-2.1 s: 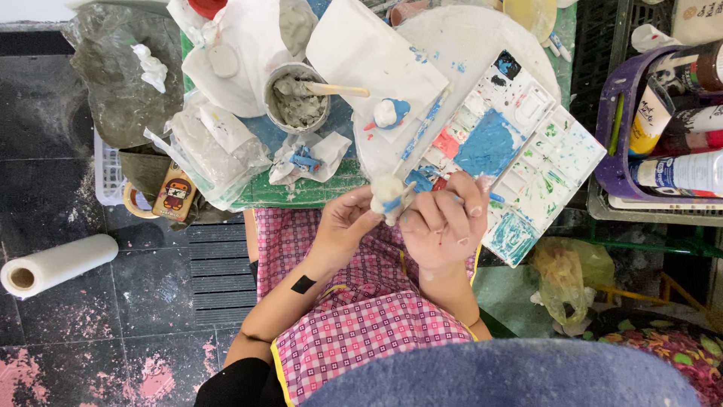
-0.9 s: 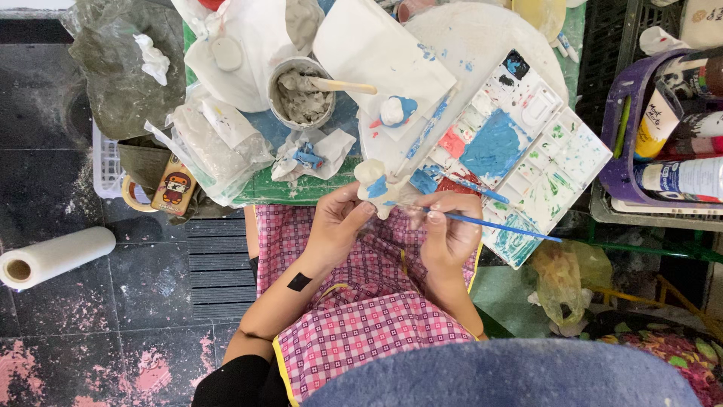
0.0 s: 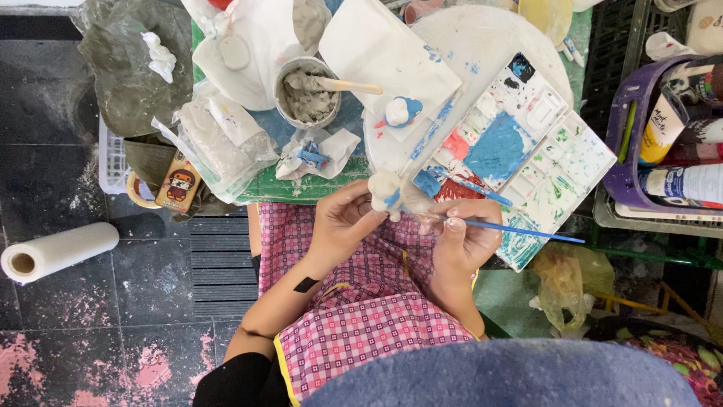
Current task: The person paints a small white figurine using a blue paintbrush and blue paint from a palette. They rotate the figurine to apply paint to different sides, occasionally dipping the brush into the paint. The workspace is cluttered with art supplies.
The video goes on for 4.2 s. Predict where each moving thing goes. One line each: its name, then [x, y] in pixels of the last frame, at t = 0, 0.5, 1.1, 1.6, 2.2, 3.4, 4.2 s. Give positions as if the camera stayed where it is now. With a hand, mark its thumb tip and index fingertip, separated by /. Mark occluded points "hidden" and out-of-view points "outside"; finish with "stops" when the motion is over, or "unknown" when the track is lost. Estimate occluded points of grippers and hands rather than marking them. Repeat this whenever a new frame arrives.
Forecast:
long blue paintbrush: [499, 227] [502, 242] [503, 235] [508, 226] [512, 226] [508, 225] [511, 216]
left hand: [381, 214]/[380, 183] [387, 216]/[385, 185] [392, 217]/[384, 190] [394, 218]/[386, 192] [394, 219]/[386, 191] [392, 221]/[385, 192] [394, 221]/[389, 196]
right hand: [455, 218]/[459, 210] [449, 220]/[457, 217] [449, 211]/[456, 205] [456, 204]/[460, 203] [464, 204]/[467, 203] stops

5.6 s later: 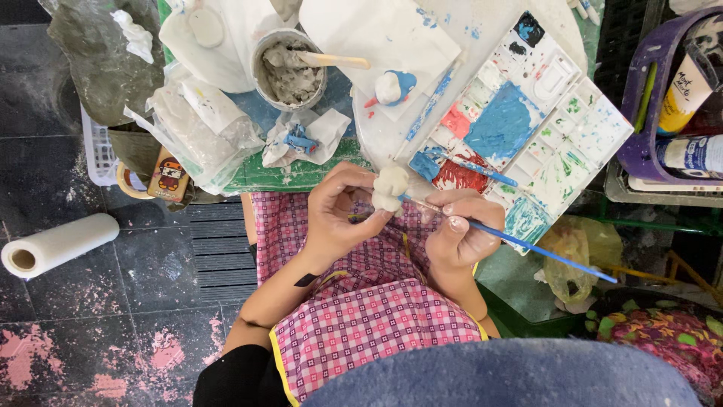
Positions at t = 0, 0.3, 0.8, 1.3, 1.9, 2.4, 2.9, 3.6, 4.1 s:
long blue paintbrush: [511, 240] [507, 248] [509, 252] [509, 249] [513, 217] [491, 264] [484, 263] [487, 258] [497, 236]
right hand: [456, 221]/[459, 206] [450, 221]/[460, 208] [450, 225]/[458, 212] [449, 226]/[455, 211] [459, 203]/[462, 196] [444, 225]/[447, 212] [436, 219]/[440, 209] [437, 214]/[441, 204] [447, 215]/[451, 201]

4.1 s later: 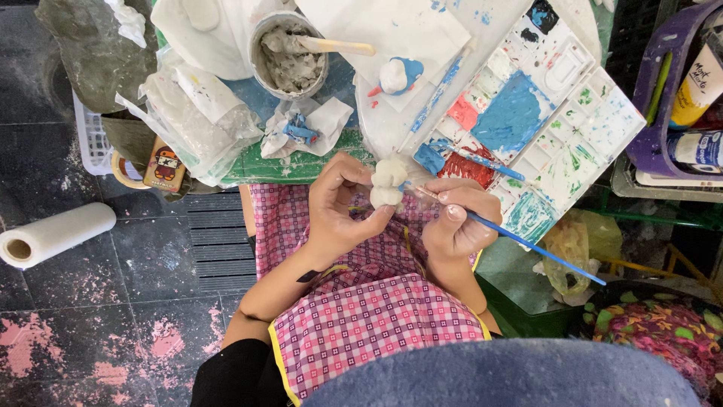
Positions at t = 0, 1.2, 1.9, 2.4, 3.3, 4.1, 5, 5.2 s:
small white figurine with blue paint: [389, 182] [391, 186] [390, 185] [386, 183] [387, 186] [385, 185] [377, 177] [374, 171]
long blue paintbrush: [504, 233] [515, 244] [526, 198] [512, 202] [510, 204] [501, 218] [495, 234] [476, 231]
left hand: [389, 206]/[368, 182] [391, 207]/[372, 183] [390, 206]/[370, 183] [386, 204]/[367, 180] [382, 207]/[372, 180] [375, 204]/[374, 180] [363, 187]/[374, 169] [361, 179]/[374, 164]
right hand: [452, 211]/[456, 196] [452, 219]/[453, 204] [477, 193]/[463, 190] [463, 191]/[453, 189] [466, 196]/[452, 191] [447, 204]/[452, 197] [444, 215]/[441, 206] [435, 205]/[430, 199]

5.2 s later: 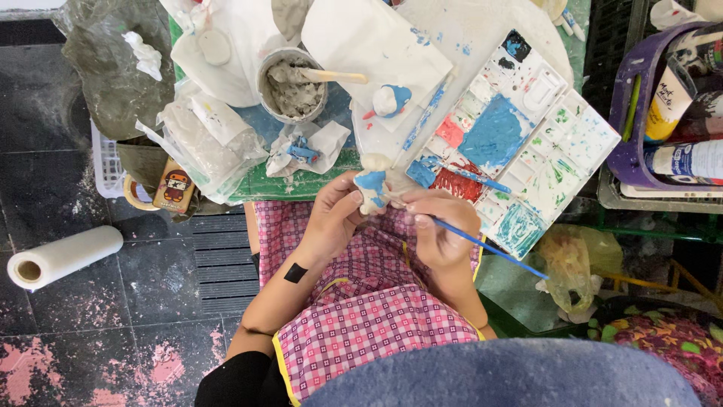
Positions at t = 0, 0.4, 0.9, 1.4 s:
small white figurine with blue paint: [372, 185] [361, 165] [354, 172] [355, 180]
long blue paintbrush: [467, 236] [507, 217] [503, 185] [518, 215]
left hand: [359, 192]/[371, 179] [362, 189]/[357, 162] [349, 184]/[334, 165] [360, 194]/[337, 176]
right hand: [427, 213]/[423, 208] [466, 189]/[477, 187] [446, 172]/[454, 175] [453, 187]/[461, 190]

